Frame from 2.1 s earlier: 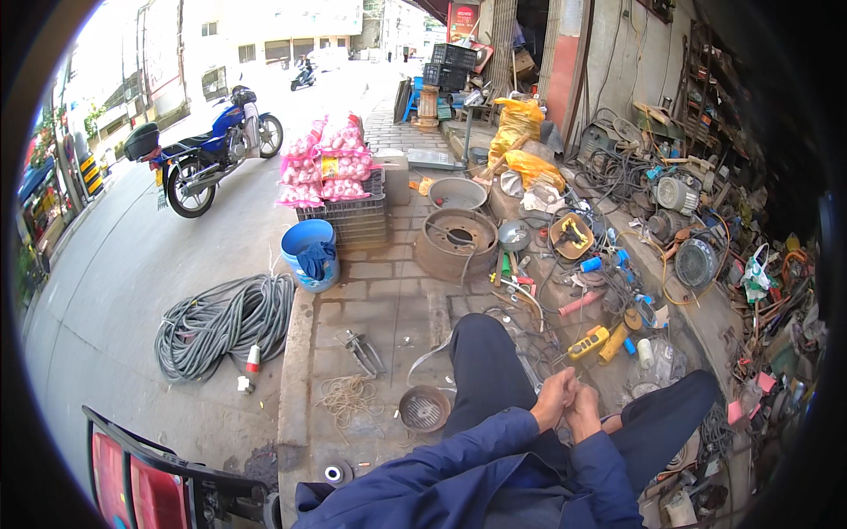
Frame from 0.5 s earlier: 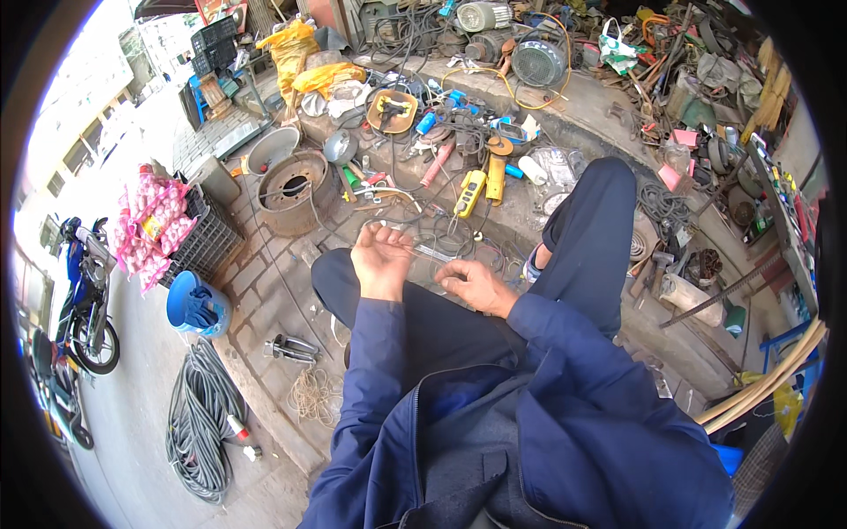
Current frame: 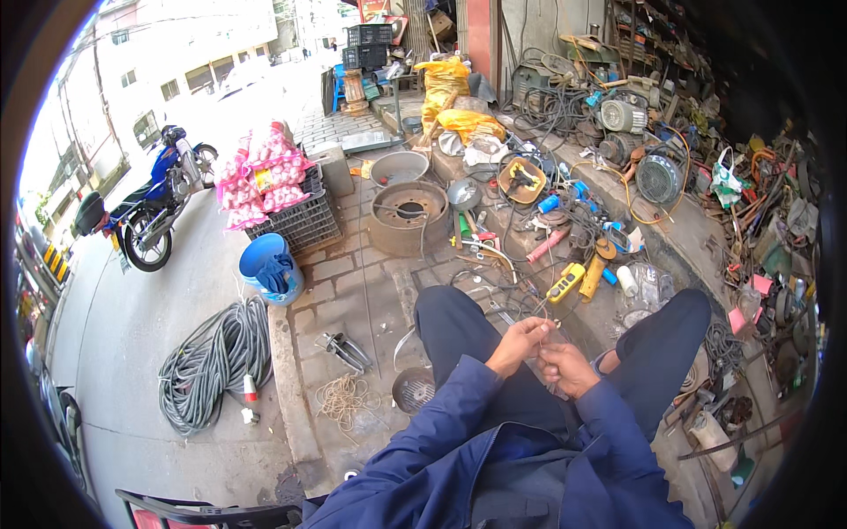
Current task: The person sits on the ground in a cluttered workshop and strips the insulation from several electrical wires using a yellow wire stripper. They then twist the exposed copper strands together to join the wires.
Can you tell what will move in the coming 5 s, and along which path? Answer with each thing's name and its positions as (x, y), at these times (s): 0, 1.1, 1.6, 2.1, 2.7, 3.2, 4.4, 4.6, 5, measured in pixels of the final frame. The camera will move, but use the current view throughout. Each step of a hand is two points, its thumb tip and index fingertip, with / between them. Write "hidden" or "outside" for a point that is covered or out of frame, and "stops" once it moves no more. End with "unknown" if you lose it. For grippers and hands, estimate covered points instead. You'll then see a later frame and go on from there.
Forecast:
thin wire: (544, 336) (547, 340) (556, 359) (553, 396) (545, 345) (549, 325) (550, 330) (542, 331) (551, 334)
left hand: (544, 324)/(552, 327) (540, 329)/(539, 351) (552, 351)/(543, 376) (522, 387)/(502, 420) (523, 293)/(517, 313) (504, 257)/(503, 266) (544, 317)/(556, 320) (533, 313)/(546, 314) (544, 322)/(548, 332)
right hand: (541, 351)/(539, 355) (551, 338)/(548, 341) (566, 349)/(562, 353) (588, 354)/(586, 359) (552, 326)/(541, 341) (556, 334)/(544, 347) (553, 341)/(548, 345) stops

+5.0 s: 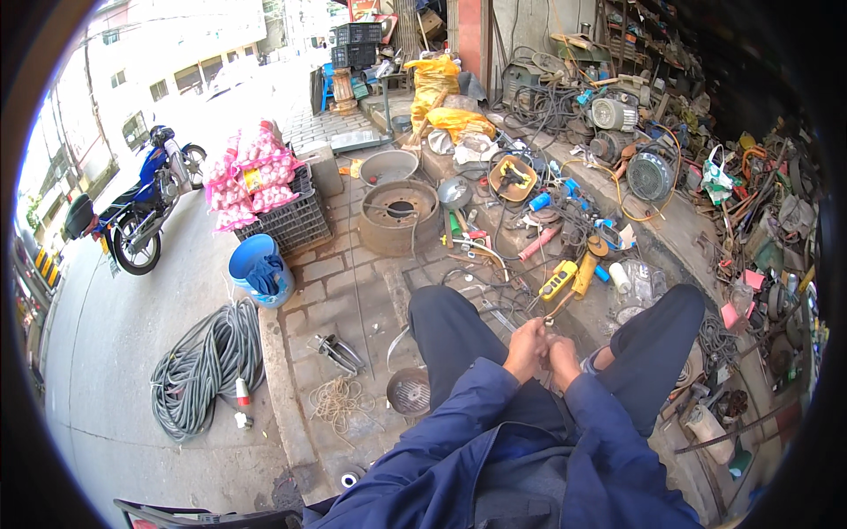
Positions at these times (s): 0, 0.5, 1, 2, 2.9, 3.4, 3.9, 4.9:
thin wire: (547, 332) (569, 373) (529, 337) (533, 329) (544, 327) (564, 346) (573, 321) (534, 321)
left hand: (539, 320)/(543, 330) (563, 372)/(552, 385) (511, 306)/(506, 321) (514, 305)/(527, 306) (537, 322)/(544, 326) (561, 348)/(565, 356) (571, 310)/(575, 318) (512, 300)/(525, 299)
right hand: (545, 341)/(541, 345) (583, 352)/(586, 354) (533, 346)/(533, 340) (534, 343)/(535, 344) (547, 333)/(543, 336) (563, 341)/(567, 347) (542, 314)/(530, 332) (549, 322)/(541, 330)

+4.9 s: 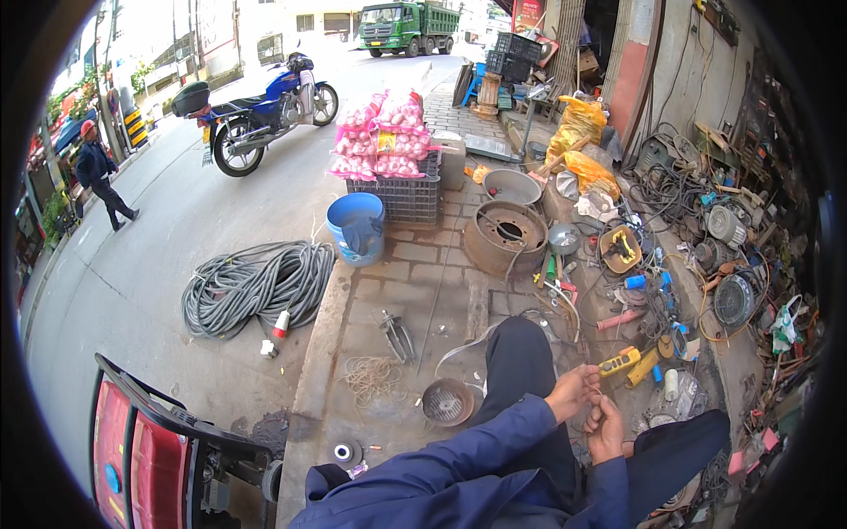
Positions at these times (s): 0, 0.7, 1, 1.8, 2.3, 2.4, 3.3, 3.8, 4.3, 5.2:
thin wire: (594, 390) (578, 401) (582, 400) (577, 418) (586, 414) (586, 405) (586, 404) (589, 423) (602, 422) (598, 398)
left hand: (584, 363)/(595, 367) (580, 358)/(579, 363) (584, 362)/(580, 369) (587, 410)/(580, 420) (591, 381)/(583, 389) (587, 367)/(579, 375) (579, 380)/(576, 389) (594, 420)/(587, 431) (586, 396)/(579, 402) (589, 371)/(595, 389)
right hand: (605, 397)/(596, 401) (583, 404)/(574, 403) (579, 406)/(571, 407) (580, 419)/(576, 423) (587, 421)/(586, 418) (587, 418)/(588, 412) (594, 401)/(589, 401) (590, 422)/(588, 426) (617, 417)/(610, 417) (604, 402)/(600, 401)

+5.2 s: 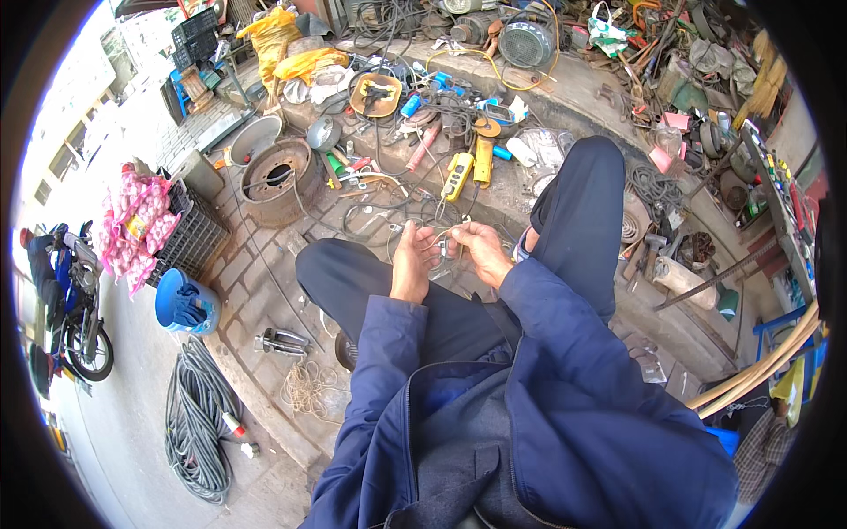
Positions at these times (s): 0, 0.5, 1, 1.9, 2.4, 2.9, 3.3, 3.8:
thin wire: (445, 234) (444, 234) (439, 239) (425, 261) (438, 267) (436, 261) (445, 282) (450, 287)
left hand: (409, 224)/(433, 230) (417, 226)/(427, 223) (414, 228)/(427, 224) (415, 244)/(417, 240) (413, 237)/(418, 238) (421, 235)/(426, 236) (425, 238)/(428, 240) (411, 239)/(411, 241)
right hand: (454, 232)/(451, 234) (449, 237)/(448, 236) (444, 244)/(442, 243) (432, 275)/(438, 273) (444, 278)/(450, 279) (442, 282)/(453, 282) (446, 289)/(455, 289) (466, 299)/(482, 302)

